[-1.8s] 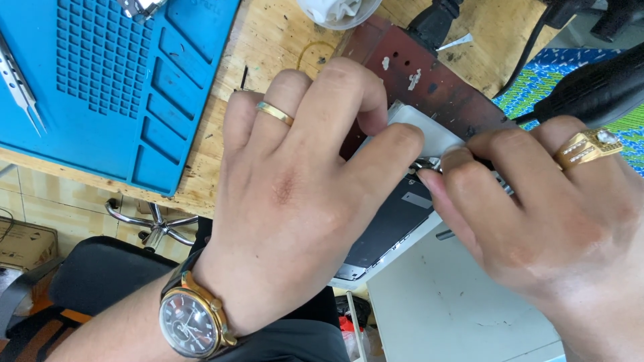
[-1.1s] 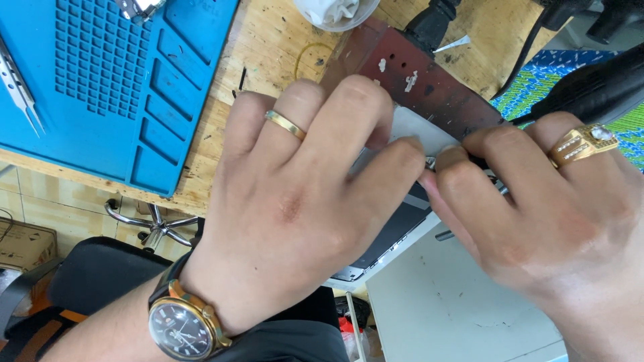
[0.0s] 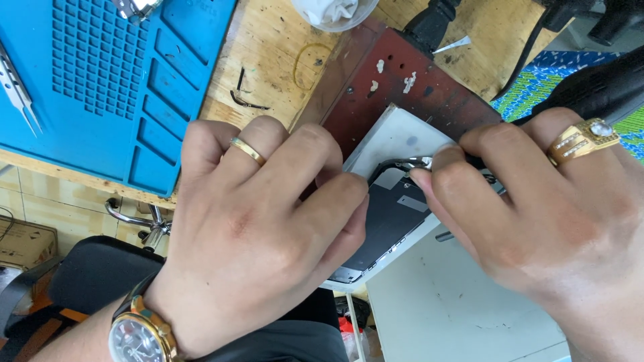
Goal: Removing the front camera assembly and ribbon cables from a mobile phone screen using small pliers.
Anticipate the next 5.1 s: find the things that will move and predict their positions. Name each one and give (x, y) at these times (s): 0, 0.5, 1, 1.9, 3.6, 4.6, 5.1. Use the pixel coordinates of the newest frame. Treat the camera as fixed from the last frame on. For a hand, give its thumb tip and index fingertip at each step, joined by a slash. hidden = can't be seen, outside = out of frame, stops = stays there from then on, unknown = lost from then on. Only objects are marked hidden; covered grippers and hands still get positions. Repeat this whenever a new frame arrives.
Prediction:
small black-handled cutting pliers: (423, 162) (421, 160) (415, 161) (467, 159) (516, 213) (471, 303) (475, 283)
short curved black frame strip: (387, 164) (389, 161) (395, 159) hidden (282, 106) (299, 69) (299, 69)
left hand: (355, 172)/(332, 204) (368, 141)/(339, 166) (354, 157)/(343, 153) (364, 132)/(359, 170) (233, 121)/(245, 108) (380, 191)/(386, 211) (378, 195)/(382, 211)
right hand: (424, 171)/(469, 180) (419, 170)/(467, 176) (412, 168)/(467, 183) (441, 115)/(457, 172) (459, 226)/(472, 131) (456, 285)/(464, 284) (458, 265)/(466, 266)

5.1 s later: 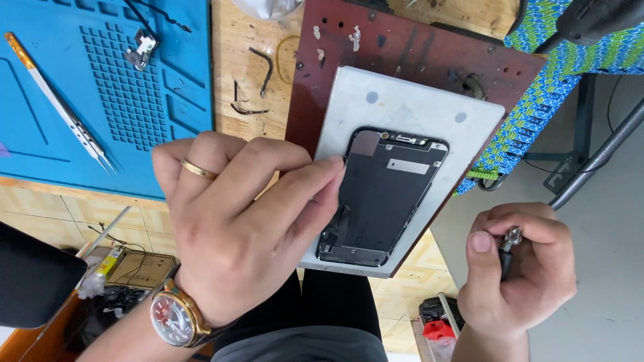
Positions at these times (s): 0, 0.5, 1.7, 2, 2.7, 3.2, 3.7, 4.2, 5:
small black-handled cutting pliers: (508, 245) (514, 243) (539, 253) (546, 248) (536, 241) (545, 240) (555, 245) (553, 248) (547, 250)
left hand: (331, 157)/(333, 172) (314, 151)/(328, 186) (173, 116)/(170, 142) (214, 204)/(203, 154) (285, 191)/(321, 167) (257, 198)/(296, 170) (264, 194)/(312, 174) (262, 203)/(299, 163) (243, 211)/(305, 159)
right hand: (481, 227)/(496, 228) (483, 227)/(500, 226) (502, 233)/(521, 230) (503, 227)/(525, 225) (495, 220)/(514, 218) (503, 218)/(522, 216) (506, 222)/(523, 218) (506, 224)/(521, 221) (501, 227)/(517, 222)

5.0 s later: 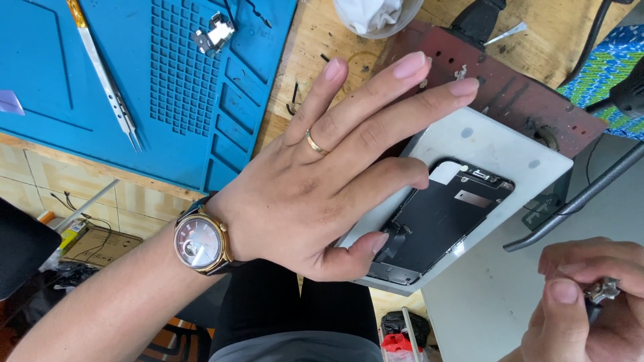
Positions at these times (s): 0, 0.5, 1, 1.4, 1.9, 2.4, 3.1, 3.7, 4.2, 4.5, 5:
small black-handled cutting pliers: (600, 296) (596, 302) (560, 270) (521, 235) (540, 257) (546, 271) (571, 276) (436, 235) (442, 241) (422, 243) (423, 237)
left hand: (385, 231)/(412, 181) (402, 224)/(406, 186) (403, 150)/(394, 181) (393, 170)/(385, 196) (403, 182)/(435, 138) (383, 203)/(495, 95) (387, 194)/(502, 77) (396, 184)/(440, 64) (409, 182)/(394, 56) (401, 188)/(396, 60) (375, 199)/(387, 178)

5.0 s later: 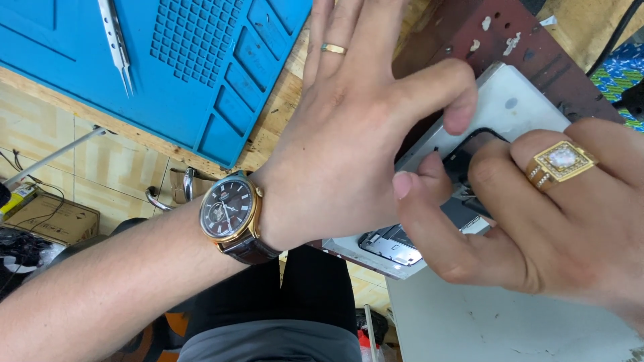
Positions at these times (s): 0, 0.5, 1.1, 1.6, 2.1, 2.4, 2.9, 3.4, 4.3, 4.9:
small black-handled cutting pliers: (465, 194) (582, 233) (583, 272) (596, 265) (515, 300) (473, 292) (403, 278) (400, 275) (396, 274) (394, 275)
long black frame strip with metal tabs: hidden hidden (444, 185) (438, 187) (424, 188) (423, 187) (411, 184) (391, 181) (378, 185) (362, 193)
left hand: (412, 154)/(443, 121) (440, 142)/(461, 148) (464, 142)/(465, 154) (461, 142)/(448, 160) (460, 118)/(432, 140) (454, 112)/(418, 138) (423, 114)/(392, 142) (381, 123)/(363, 140) (390, 192)/(390, 170) (358, 179)/(368, 184)
right hand: (439, 170)/(394, 177) (549, 270)/(570, 284) (592, 246)/(600, 265) (590, 266)/(601, 235) (495, 295)/(497, 243) (385, 291)/(371, 261) (403, 273)/(370, 247) (403, 278)/(366, 245) (386, 277)/(365, 239) (392, 265)/(365, 237)

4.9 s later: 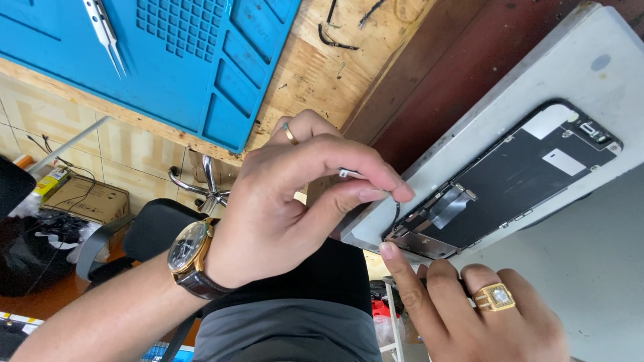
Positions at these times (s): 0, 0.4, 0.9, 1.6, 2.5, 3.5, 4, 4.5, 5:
small black-handled cutting pliers: (423, 278) (421, 278) (424, 282) (425, 289) outside (418, 302) (403, 292) (415, 280) (416, 274)
long black frame strip with metal tabs: (388, 195) (375, 201) (385, 181) (394, 177) (491, 199) (487, 208) (499, 194) (497, 200) (482, 201)
left hand: (384, 179)/(396, 186) (353, 178)/(354, 183) (402, 196)/(393, 168) (406, 196)/(401, 161) (489, 192)/(496, 165) (457, 209)/(502, 189) (492, 193)/(512, 215) (491, 212)/(504, 213) (486, 195)/(488, 213)
right hand: (420, 266)/(389, 236) (419, 273)/(389, 238) (425, 267)/(390, 235) (422, 288)/(391, 240) (378, 351)/(359, 322) (408, 293)/(433, 274) (430, 302)/(359, 265) (446, 284)/(370, 270) (445, 278)/(373, 268)

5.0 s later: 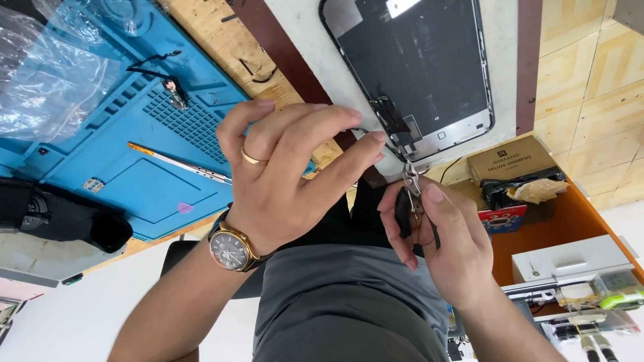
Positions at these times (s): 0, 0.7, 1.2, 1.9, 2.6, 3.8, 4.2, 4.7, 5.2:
small black-handled cutting pliers: (414, 196) (499, 207) outside (500, 87) (512, 84) (498, 67) (502, 72) (503, 73) (507, 72)
left hand: (376, 123)/(379, 140) (372, 179)/(356, 125) (395, 111)/(353, 33) (435, 200)/(442, 35) outside outside outside outside outside
right hand: (430, 187)/(384, 212) (489, 220)/(481, 191) outside (482, 82)/(517, 60) (492, 71)/(535, 53) (489, 61)/(519, 63) (488, 64)/(528, 75) (486, 66)/(530, 82) (487, 68)/(537, 94)

